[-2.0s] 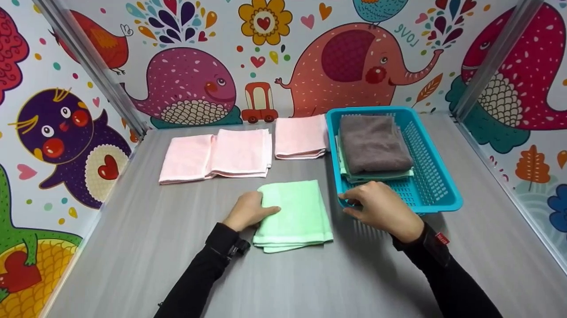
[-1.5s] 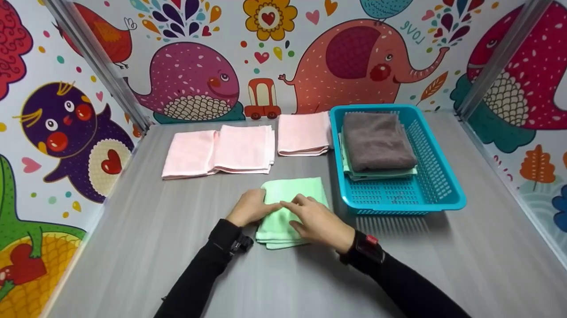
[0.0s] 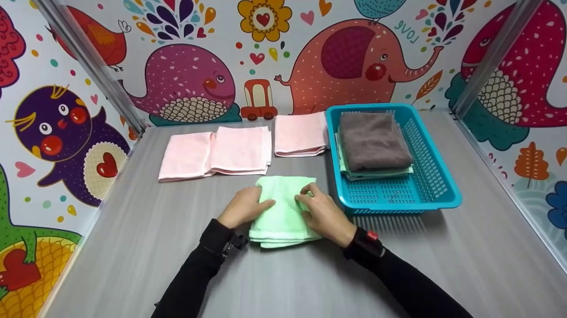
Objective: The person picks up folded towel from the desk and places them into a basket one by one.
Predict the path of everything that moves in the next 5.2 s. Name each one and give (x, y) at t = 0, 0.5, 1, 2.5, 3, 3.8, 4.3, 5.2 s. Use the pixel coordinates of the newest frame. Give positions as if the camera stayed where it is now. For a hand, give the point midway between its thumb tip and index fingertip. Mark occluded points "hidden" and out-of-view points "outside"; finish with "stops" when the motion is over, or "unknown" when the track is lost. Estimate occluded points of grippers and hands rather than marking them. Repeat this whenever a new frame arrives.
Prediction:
light green folded towel: (285, 210) (285, 212) (290, 183) (377, 122) (376, 136) (371, 137) stops
left hand: (269, 207) (268, 207) (271, 179) (358, 127) (359, 140) (357, 144) stops
right hand: (299, 209) (299, 210) (307, 179) (397, 116) (392, 135) (387, 142) stops

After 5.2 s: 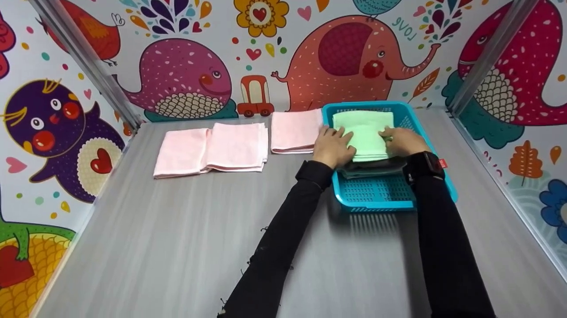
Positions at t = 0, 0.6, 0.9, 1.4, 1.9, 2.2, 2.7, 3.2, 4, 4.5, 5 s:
pink folded towel: (296, 132) (296, 132) (296, 132) (296, 132) (298, 131) (297, 136) (299, 164) (300, 194) (300, 209) (296, 211) (289, 215)
left hand: (352, 142) (352, 141) (348, 133) (296, 143) (293, 151) (293, 156) (295, 187) (292, 221) (291, 222) (272, 214) (262, 223)
right hand: (382, 142) (384, 141) (384, 137) (369, 148) (344, 203) (346, 210) (347, 210) (347, 210) (340, 201) (308, 207) (307, 212)

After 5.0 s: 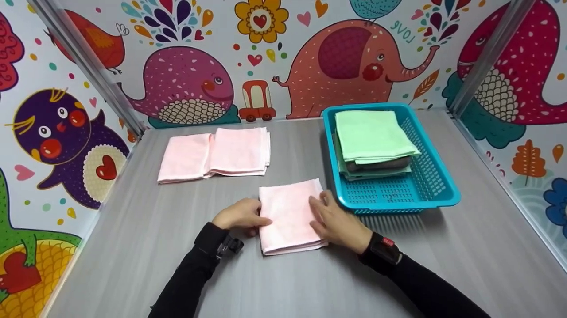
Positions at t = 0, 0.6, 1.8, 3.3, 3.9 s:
pink folded towel: (292, 217) (294, 219) (293, 198) (390, 155) (398, 171)
left hand: (266, 226) (266, 224) (265, 206) (374, 141) (370, 170)
right hand: (310, 214) (309, 215) (310, 198) (403, 130) (409, 165)

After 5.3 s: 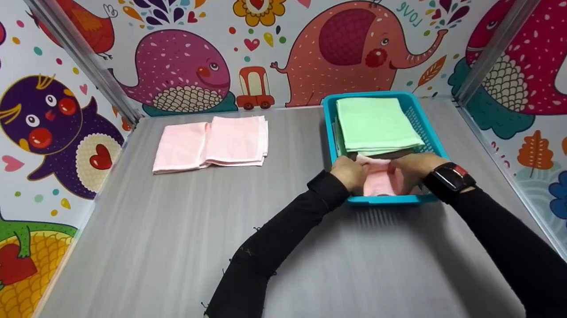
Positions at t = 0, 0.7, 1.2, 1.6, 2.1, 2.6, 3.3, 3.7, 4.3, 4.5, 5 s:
pink folded towel with white edges: (237, 140) (237, 140) (237, 140) (237, 140) (237, 140) (237, 140) (237, 140) (239, 141) (241, 143) (243, 144) (257, 150)
left hand: (363, 177) (365, 177) (370, 184) (374, 182) (372, 185) (375, 182) (288, 157) (224, 154) (227, 164) (228, 165) (238, 171)
right hand: (395, 189) (398, 184) (399, 183) (399, 181) (399, 181) (392, 180) (436, 151) (433, 154) stops

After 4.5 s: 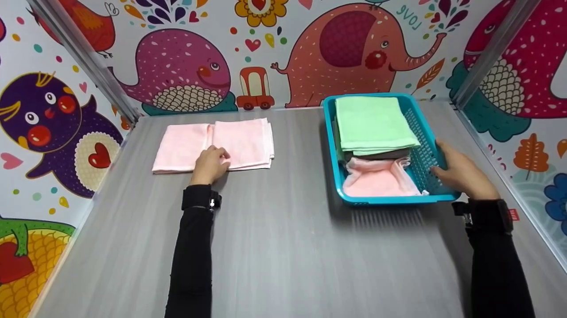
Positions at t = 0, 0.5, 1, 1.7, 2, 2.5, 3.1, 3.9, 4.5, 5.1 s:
pink folded towel with white edges: (244, 144) (257, 150) (265, 157) (283, 178) (289, 194) (292, 200) (291, 200) (290, 200) (289, 201) (284, 193)
left hand: (228, 165) (238, 171) (248, 176) (265, 198) (269, 214) (273, 214) (273, 209) (272, 209) (272, 210) (269, 203)
right hand: (433, 157) (433, 157) (433, 157) (433, 157) (433, 157) (430, 152) (307, 198) (308, 199) (301, 201) (295, 197)

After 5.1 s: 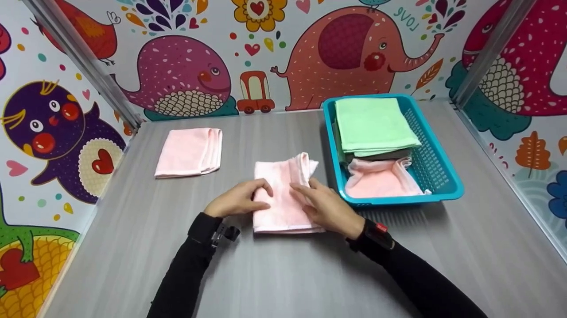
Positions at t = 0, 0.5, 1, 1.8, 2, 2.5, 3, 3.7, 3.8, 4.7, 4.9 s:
pink folded towel with white edges: (286, 195) (293, 184) (325, 165) (393, 166) (390, 167) (387, 171) (387, 174) (385, 175) stops
left hand: (271, 205) (275, 198) (303, 172) (366, 181) (364, 186) (365, 188) (364, 191) (358, 191) stops
right hand: (297, 199) (307, 191) (341, 167) (405, 169) (407, 174) (407, 182) (402, 181) (399, 184) stops

